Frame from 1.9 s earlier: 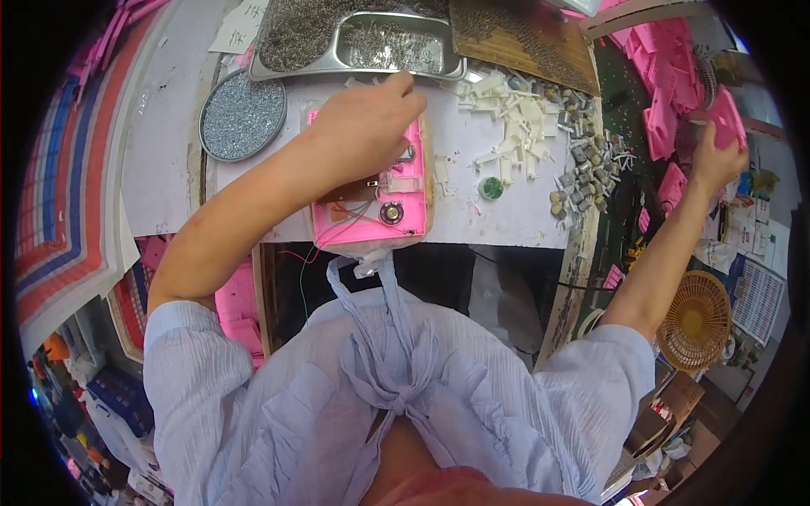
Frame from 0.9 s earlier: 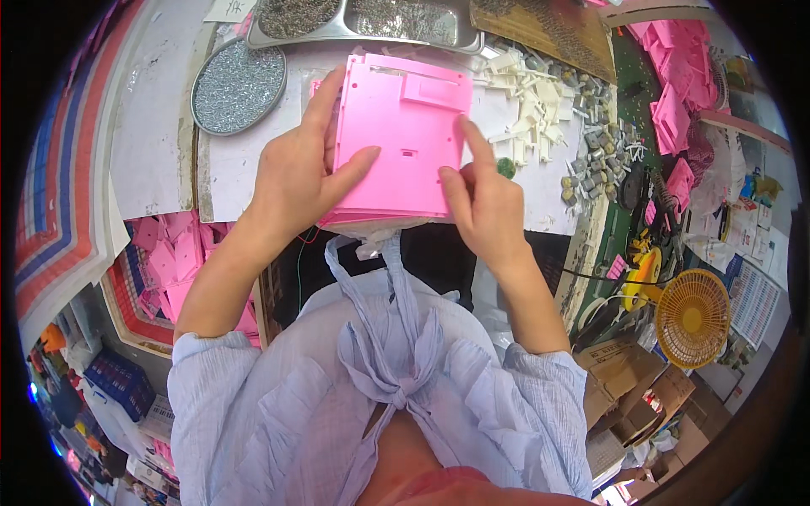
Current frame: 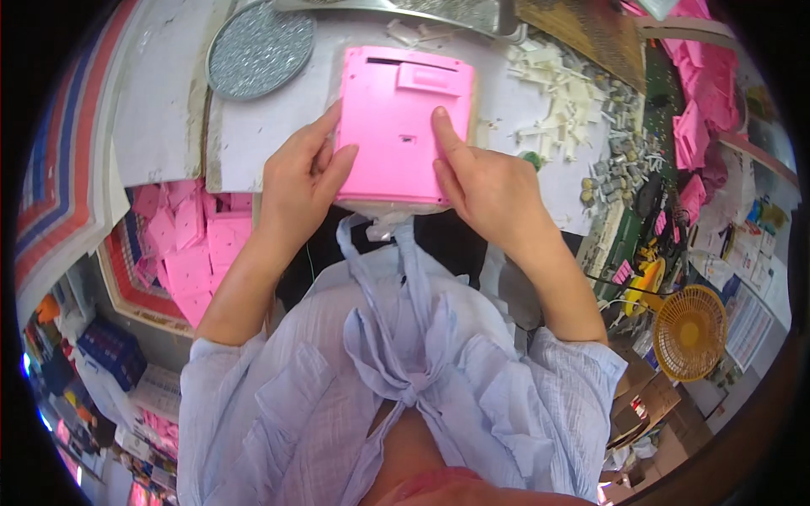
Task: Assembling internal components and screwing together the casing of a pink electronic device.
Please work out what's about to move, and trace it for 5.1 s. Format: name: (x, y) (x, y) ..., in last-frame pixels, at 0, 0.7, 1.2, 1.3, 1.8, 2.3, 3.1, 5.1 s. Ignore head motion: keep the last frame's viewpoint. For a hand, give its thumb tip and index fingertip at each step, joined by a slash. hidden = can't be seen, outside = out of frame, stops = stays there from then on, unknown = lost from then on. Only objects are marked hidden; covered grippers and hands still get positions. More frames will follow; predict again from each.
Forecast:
pink plastic back cover: (405, 126) (400, 112) (396, 113) (396, 115) (393, 114) (392, 114) (394, 114) (401, 125)
thin red and green wires: (309, 256) (327, 228) (341, 210) (340, 210) (339, 226) (346, 210) (352, 199) (330, 229)
left hand: (351, 153)/(338, 103) (345, 211)/(339, 208) (343, 216)/(336, 219) (341, 216)/(336, 219) (346, 211)/(349, 232) (345, 204)/(356, 224) (354, 209)/(350, 206) (257, 56)/(247, 55)
right hand: (439, 165)/(434, 109) (360, 188)/(344, 166) (359, 191)/(345, 169) (359, 192)/(344, 172) (360, 191)/(343, 171) (363, 192)/(344, 170) (364, 190)/(347, 171) (365, 199)/(338, 144)

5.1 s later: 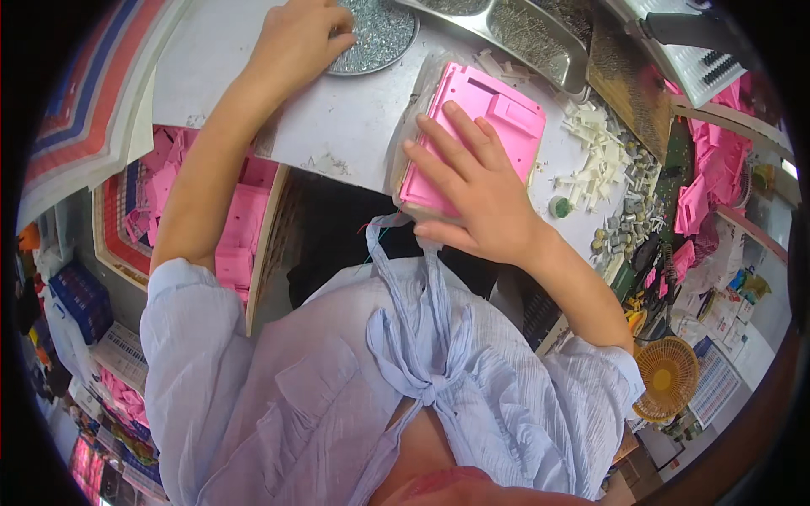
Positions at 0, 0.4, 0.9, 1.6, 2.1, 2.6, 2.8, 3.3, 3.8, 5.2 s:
left hand: (349, 36)/(338, 32) (346, 19)/(333, 17) (376, 26)/(364, 24) (428, 72)/(421, 62) (354, 28)/(344, 22) (353, 24)/(339, 18) (355, 24)/(339, 23) (376, 91)/(366, 85) (501, 160)/(511, 152) (387, 72)/(373, 64)
right hand: (425, 208)/(419, 151) (373, 14)/(380, 11) outside (543, 104)/(537, 99) (529, 105)/(529, 102) (534, 107)/(537, 106) (506, 59)/(508, 50) (367, 21)/(377, 22) (563, 163)/(565, 154) (700, 45)/(686, 3)

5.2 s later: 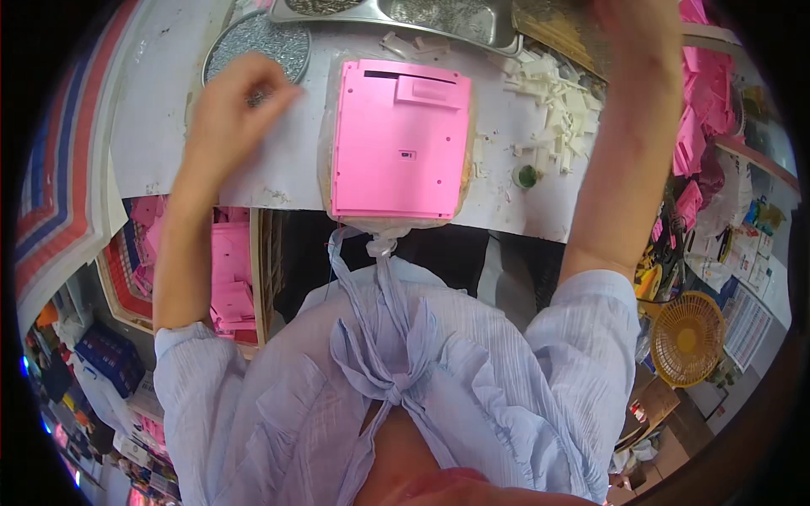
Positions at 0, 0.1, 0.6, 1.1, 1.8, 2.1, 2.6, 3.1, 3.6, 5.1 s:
gray electric screwdriver: hidden outside (649, 230) (621, 87) (628, 273) (614, 281) (604, 294) (598, 306) (644, 231) (602, 191)
left hand: (290, 93)/(275, 91) (361, 161)/(356, 150) (403, 198)/(401, 186) (267, 67)/(256, 57) (243, 43)/(233, 45) (255, 51)/(260, 43) (403, 174)/(415, 155) (401, 181)/(414, 162) (400, 178)/(407, 165) (381, 185)/(385, 173)

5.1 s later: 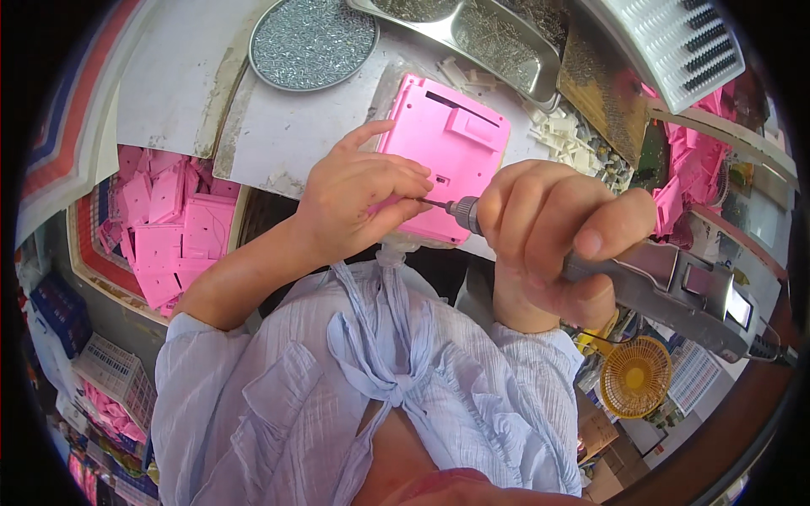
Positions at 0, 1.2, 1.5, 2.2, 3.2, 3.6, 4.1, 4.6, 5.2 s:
gray electric screwdriver: (639, 278) (577, 64) (597, 90) (602, 210) (560, 249) (569, 308) (552, 332) (474, 336) (642, 259)
left hand: (410, 201)/(422, 193) (406, 179)/(390, 180) (408, 180)/(391, 183) (385, 162)/(384, 149) (353, 117)/(337, 110) (376, 201)/(373, 191) (372, 225)/(377, 200) (364, 236)/(407, 180) (442, 198)/(464, 179)
right hand: (603, 324)/(595, 247) (451, 30)/(466, 24) (462, 54)/(487, 58) (525, 247)/(504, 126) (394, 238)/(425, 183) (482, 348)/(483, 237) (456, 333)/(470, 251) (344, 275)/(370, 255) (587, 210)/(594, 189)

